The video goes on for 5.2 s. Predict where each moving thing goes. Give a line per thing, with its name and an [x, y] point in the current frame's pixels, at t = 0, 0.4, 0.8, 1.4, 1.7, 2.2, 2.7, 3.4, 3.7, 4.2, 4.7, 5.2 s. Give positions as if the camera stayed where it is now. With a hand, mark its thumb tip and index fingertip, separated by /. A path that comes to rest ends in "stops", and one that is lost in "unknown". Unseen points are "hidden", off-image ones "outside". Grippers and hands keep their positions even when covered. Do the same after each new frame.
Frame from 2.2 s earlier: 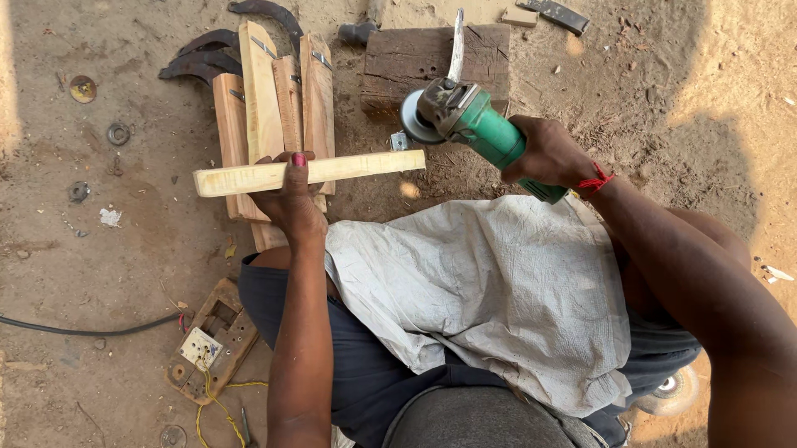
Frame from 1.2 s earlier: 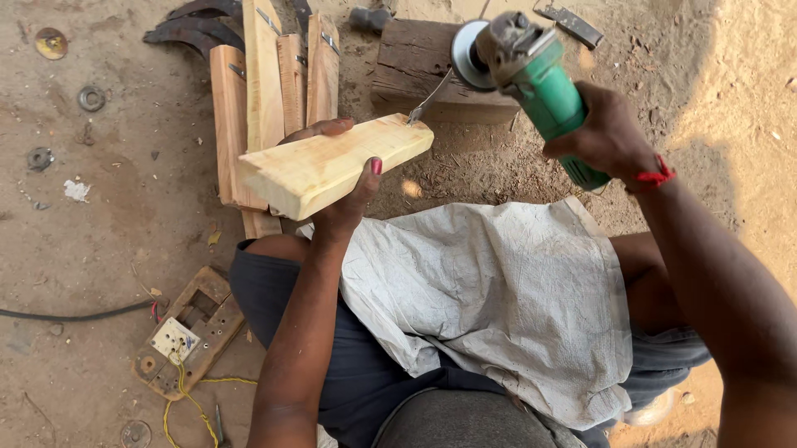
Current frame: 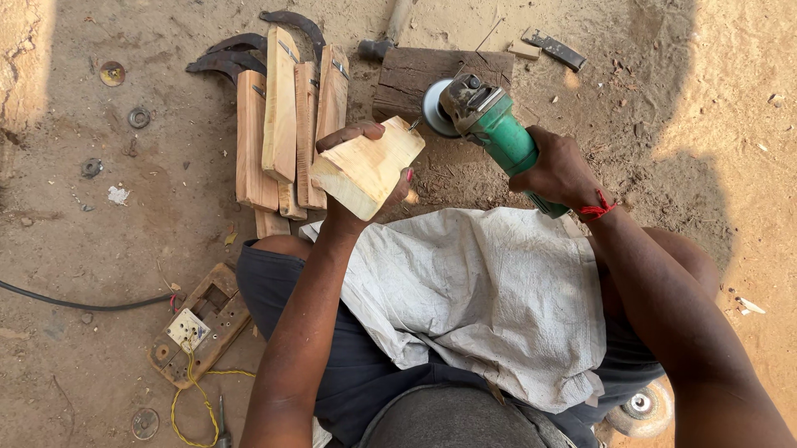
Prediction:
green angle grinder: [498, 132] [494, 144] [495, 132] [485, 137] [485, 136] [486, 134] [497, 127] [490, 132] [493, 130] [494, 135] [486, 145] [498, 133]
curved blade on pale yellow wooden base: [371, 164] [418, 204] [359, 171] [345, 159] [342, 160] [336, 166] [335, 167] [336, 172] [337, 172] [339, 175] [336, 176] [293, 143]
left hand: [409, 174]/[362, 133] [443, 221]/[422, 194] [394, 172]/[356, 149] [367, 155]/[338, 139] [351, 154]/[325, 146] [322, 157]/[302, 154] [317, 157]/[288, 148] [322, 163]/[306, 160] [323, 162]/[312, 159] [324, 168]/[302, 166] [321, 166]/[296, 161] [289, 130]/[243, 116]
right hand: [515, 187]/[521, 146] [516, 194]/[521, 155] [507, 187]/[515, 149] [501, 188]/[506, 151] [498, 189]/[503, 152] [501, 188]/[506, 150] [507, 180]/[518, 146] [501, 187]/[513, 154] [502, 184]/[517, 152] [504, 184]/[517, 149] [499, 198]/[509, 165] [507, 182]/[517, 148]

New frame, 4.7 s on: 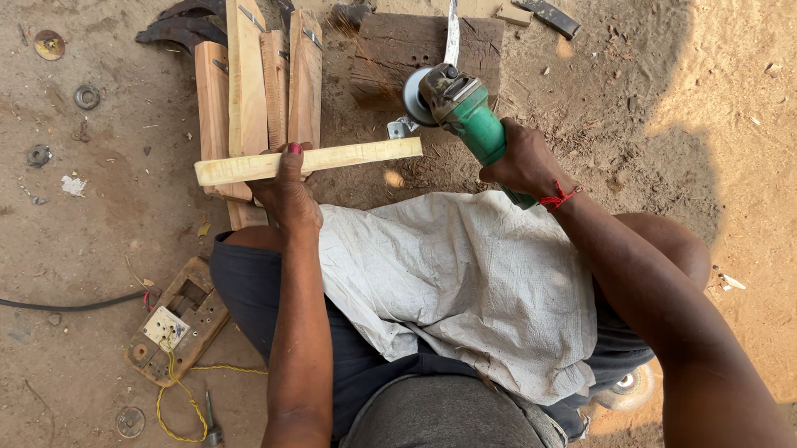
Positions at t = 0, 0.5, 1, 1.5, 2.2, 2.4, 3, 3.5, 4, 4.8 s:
green angle grinder: [473, 121] [485, 107] [494, 112] [516, 64] [582, 33] [571, 41] [553, 76] [546, 75] [556, 70] [562, 69]
curved blade on pale yellow wooden base: [313, 159] [262, 125] [247, 109] [247, 112] [391, 169] [424, 213] [449, 238] [460, 240] stops
left hand: [295, 150]/[267, 144] [255, 112]/[202, 95] [240, 87]/[203, 72] [241, 96]/[227, 74] [371, 163]/[406, 148] [444, 231]/[413, 195] [473, 253]/[434, 216] [485, 259]/[439, 218] [488, 255]/[444, 212] [484, 258]/[444, 213]
right hand: [487, 177]/[497, 141] [495, 160]/[506, 123] [505, 165]/[518, 128] [525, 119]/[538, 84] [558, 102]/[573, 69] [549, 106]/[568, 74] [550, 133]/[573, 100] [548, 131]/[570, 90] [550, 124]/[575, 87] [552, 128]/[578, 90]

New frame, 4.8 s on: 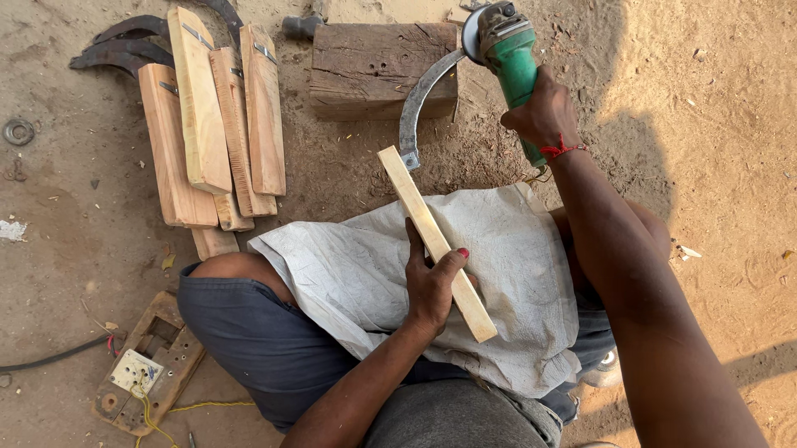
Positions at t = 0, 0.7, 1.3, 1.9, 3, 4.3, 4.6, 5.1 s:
green angle grinder: [513, 67] [462, 90] [456, 98] [460, 101] [468, 90] [471, 87] [473, 85] [459, 94]
curved blade on pale yellow wooden base: [436, 241] [386, 209] [379, 206] [380, 208] [413, 242] [421, 257] [423, 258] [386, 219]
left hand: [461, 258]/[417, 217] [405, 236]/[375, 189] [398, 235]/[368, 186] [396, 235]/[372, 191] [440, 261]/[390, 219] [450, 270]/[401, 228] [450, 272]/[401, 229] [407, 244]/[379, 196]
right hand: [510, 123]/[530, 86] [480, 145]/[485, 107] [480, 152]/[481, 113] [480, 154]/[485, 111] [478, 142]/[488, 104] [481, 138]/[495, 103] [484, 133]/[498, 98] [478, 145]/[481, 107]

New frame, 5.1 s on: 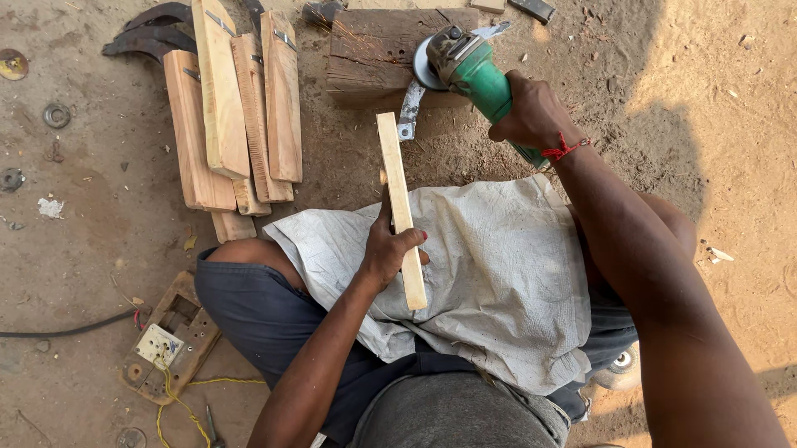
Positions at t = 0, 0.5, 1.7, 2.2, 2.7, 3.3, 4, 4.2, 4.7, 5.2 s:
green angle grinder: [481, 82] [476, 104] [484, 97] [481, 98] [560, 57] [458, 114] [498, 70] [504, 54] [465, 129] [505, 51]
curved blade on pale yellow wooden base: [401, 209] [401, 203] [446, 244] [446, 251] [413, 238] [251, 141] [242, 133] [244, 132] [248, 127] [238, 121]
left hand: [420, 235]/[395, 186] [419, 229]/[396, 183] [474, 260]/[424, 216] [472, 268]/[424, 230] [430, 277]/[380, 207] [266, 123]/[268, 131] [254, 115]/[268, 124] [257, 115]/[273, 126] [260, 111]/[267, 117] [253, 108]/[264, 113]
right hand: [498, 135]/[503, 96] [496, 148]/[497, 104] [500, 145]/[511, 105] [493, 149]/[507, 110] [537, 103]/[558, 78] [473, 167]/[476, 125] [509, 125]/[522, 85] [511, 106]/[524, 67] [479, 182]/[487, 143] [513, 102]/[527, 58]

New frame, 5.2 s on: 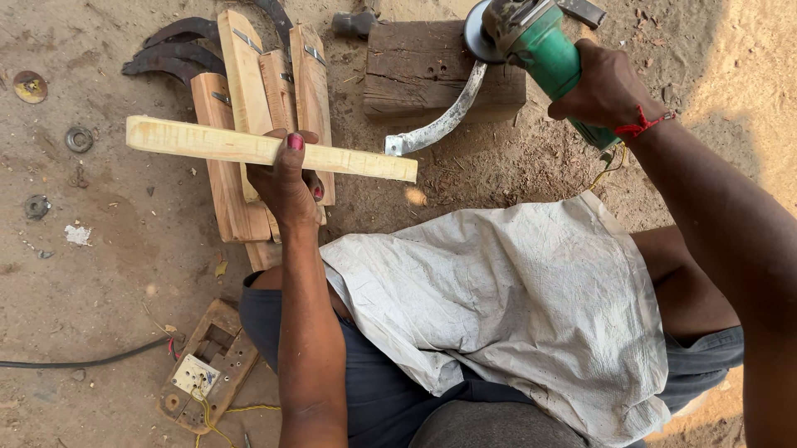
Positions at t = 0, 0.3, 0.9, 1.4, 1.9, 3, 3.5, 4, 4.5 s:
green angle grinder: [548, 57] [569, 49] [530, 127] [553, 90] [573, 70] outside outside outside outside
curved blade on pale yellow wooden base: [276, 151] [331, 223] [470, 263] [514, 271] [521, 277] [459, 54] [522, 18] [492, 51] [465, 98]
left hand: [294, 138]/[301, 138] [389, 214]/[357, 167] [469, 250]/[470, 230] [517, 256]/[506, 226] [522, 263]/[511, 231] [455, 36]/[333, 2] outside outside [468, 64]/[411, 1]
right hand: [557, 111]/[572, 64] [567, 111]/[585, 65] [560, 177]/[551, 136] [564, 145]/[572, 104] [578, 126]/[593, 87] [709, 56]/[739, 14] [735, 50]/[770, 8] [759, 46]/[794, 11] [772, 51]/outside

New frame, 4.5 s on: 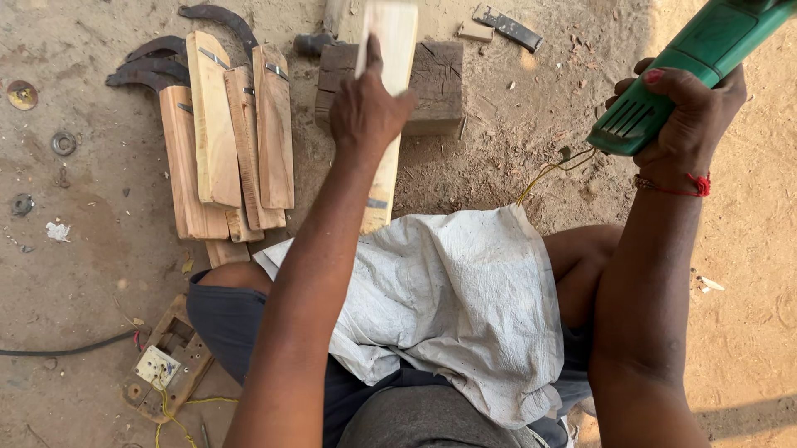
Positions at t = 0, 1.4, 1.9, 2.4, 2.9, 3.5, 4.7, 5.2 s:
green angle grinder: [697, 52] hidden [625, 107] [670, 47] [530, 87] [484, 105] [475, 107] [474, 112]
curved blade on pale yellow wooden base: [386, 112] [155, 182] stops
curved blade on reddish wooden base: [183, 163] [190, 133] [132, 148] [352, 237] [400, 205] [396, 204] [389, 201] [391, 199]
left hand: [409, 81]/[357, 24] [201, 126]/[183, 142] [100, 154]/[130, 135] [388, 282]/[294, 235] [399, 210]/[386, 181] [393, 205]/[401, 198] [398, 208]/[397, 188] [400, 206]/[399, 188]

